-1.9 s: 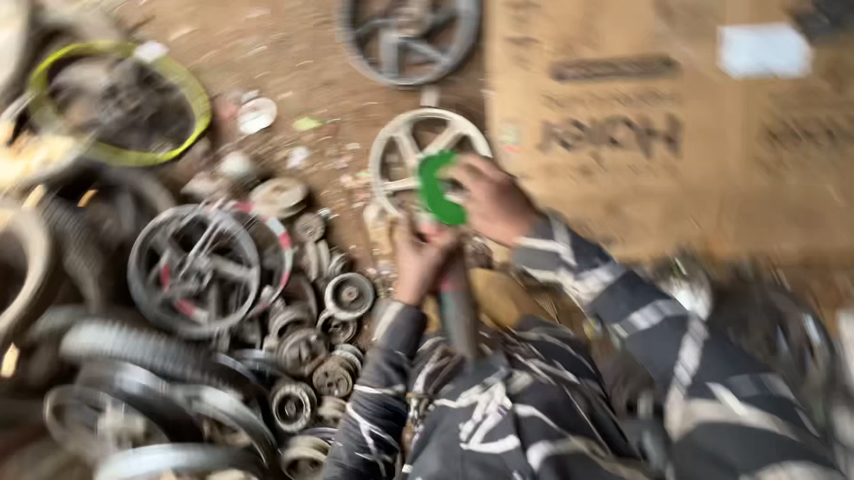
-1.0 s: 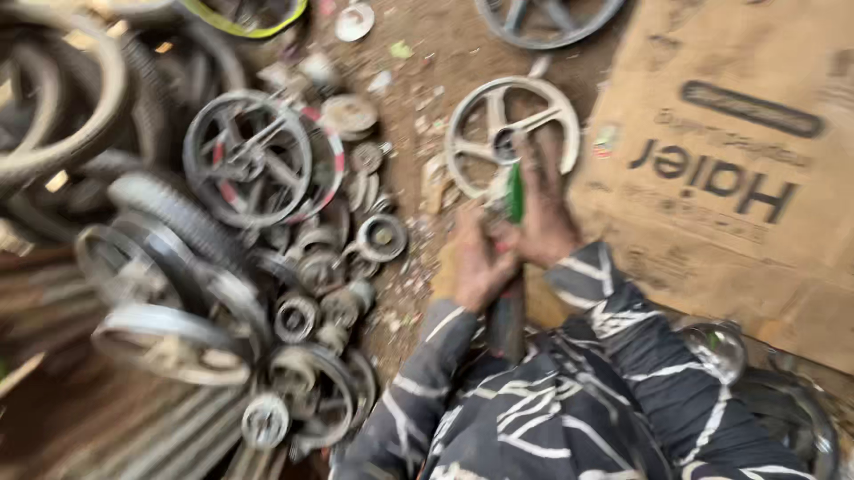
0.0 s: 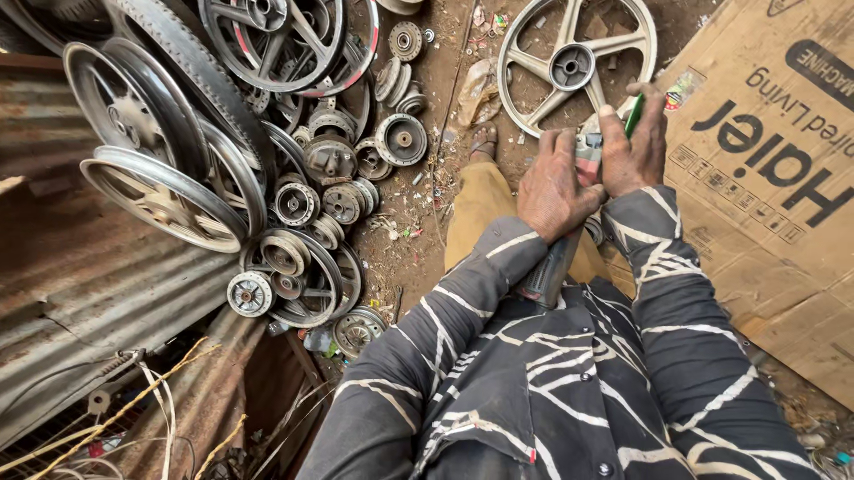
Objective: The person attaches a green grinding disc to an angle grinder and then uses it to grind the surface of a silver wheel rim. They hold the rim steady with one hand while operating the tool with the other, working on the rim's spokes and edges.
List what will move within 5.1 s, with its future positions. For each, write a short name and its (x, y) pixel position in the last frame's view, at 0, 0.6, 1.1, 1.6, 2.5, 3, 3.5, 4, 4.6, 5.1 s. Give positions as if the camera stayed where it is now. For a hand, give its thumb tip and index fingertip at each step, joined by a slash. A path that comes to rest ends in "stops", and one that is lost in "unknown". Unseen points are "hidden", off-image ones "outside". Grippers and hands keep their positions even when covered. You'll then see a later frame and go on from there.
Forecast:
red angle grinder with green disc: (576, 207) (727, 36) (693, 143) (803, 175) (578, 190) (596, 169) (617, 155) (646, 91) (611, 165) (605, 196)
black power cord: (454, 87) (454, 87) (543, 222) (594, 300) (458, 75) stops
left hand: (595, 188)/(569, 135) (783, 89)/outside (618, 254)/(601, 149) (543, 283)/(556, 271) (462, 358)/(462, 346) (490, 145)/(482, 116) (515, 95)/(506, 69) (523, 86)/(521, 50) (518, 27)/(515, 4) (527, 105)/(528, 102)
right hand: (607, 113)/(632, 88) (679, 136)/(693, 100) (680, 224)/(652, 194) (761, 233)/(734, 199) (547, 205)/(584, 193) (568, 179)/(601, 171) (590, 166)/(607, 157) (628, 96)/(645, 85) (589, 173)/(602, 164) (583, 201)/(605, 193)

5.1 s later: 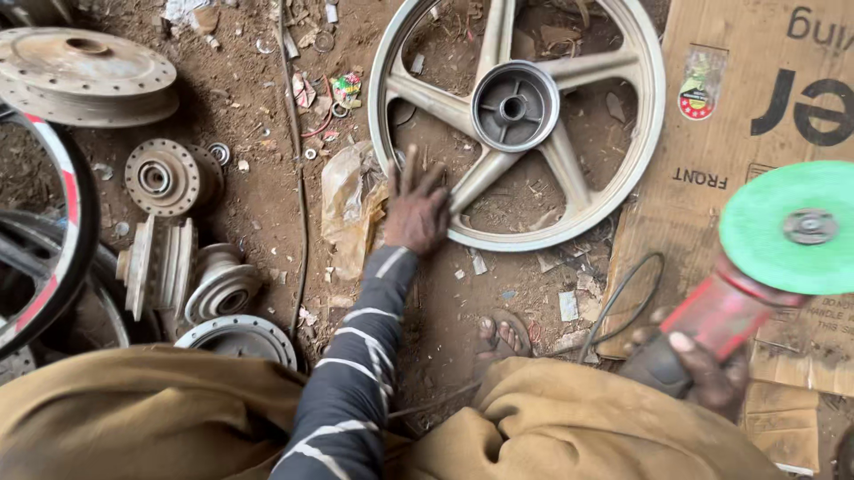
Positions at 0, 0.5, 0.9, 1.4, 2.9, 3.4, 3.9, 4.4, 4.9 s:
red angle grinder with green disc: (721, 313) (732, 277) (754, 255) (731, 265) hidden hidden hidden (711, 257) (724, 210)
black power cord: (299, 187) (299, 187) (299, 187) (299, 187) (299, 187) (299, 187) (317, 258) (476, 58) (426, 195)
left hand: (451, 206)/(449, 201) (554, 237)/(570, 209) (652, 331)/(661, 275) (627, 327)/(639, 292) unknown
right hand: (684, 342)/(705, 302) (723, 311)/(693, 264) (785, 277)/(726, 250) (752, 287)/(698, 261) unknown

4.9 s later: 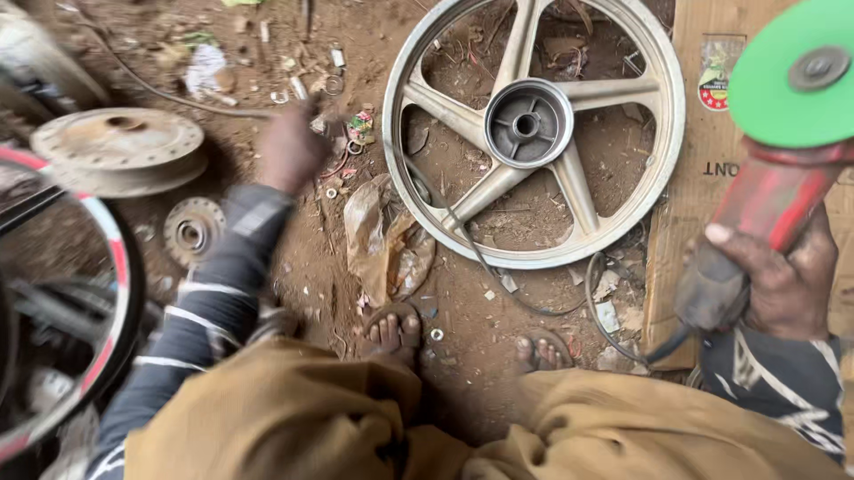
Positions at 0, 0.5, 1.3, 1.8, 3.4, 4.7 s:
red angle grinder with green disc: (767, 207) (791, 330) (642, 240) (628, 256) (626, 230) (626, 230)
silver five-spoke wheel rim: (528, 124) (528, 130) (515, 120) (512, 116) (517, 125) (519, 126)
black power cord: (447, 220) (466, 281) stops
left hand: (333, 137)/(319, 95) (418, 119)/(414, 108) (400, 166)/(385, 158) (398, 133)/(385, 115) (411, 119)/(403, 116) (414, 111)/(405, 100)
right hand: (720, 234)/(760, 192) (729, 348)/(794, 320) (605, 277)/(639, 237) (590, 287)/(633, 251) (590, 269)/(631, 232) (591, 268)/(632, 235)

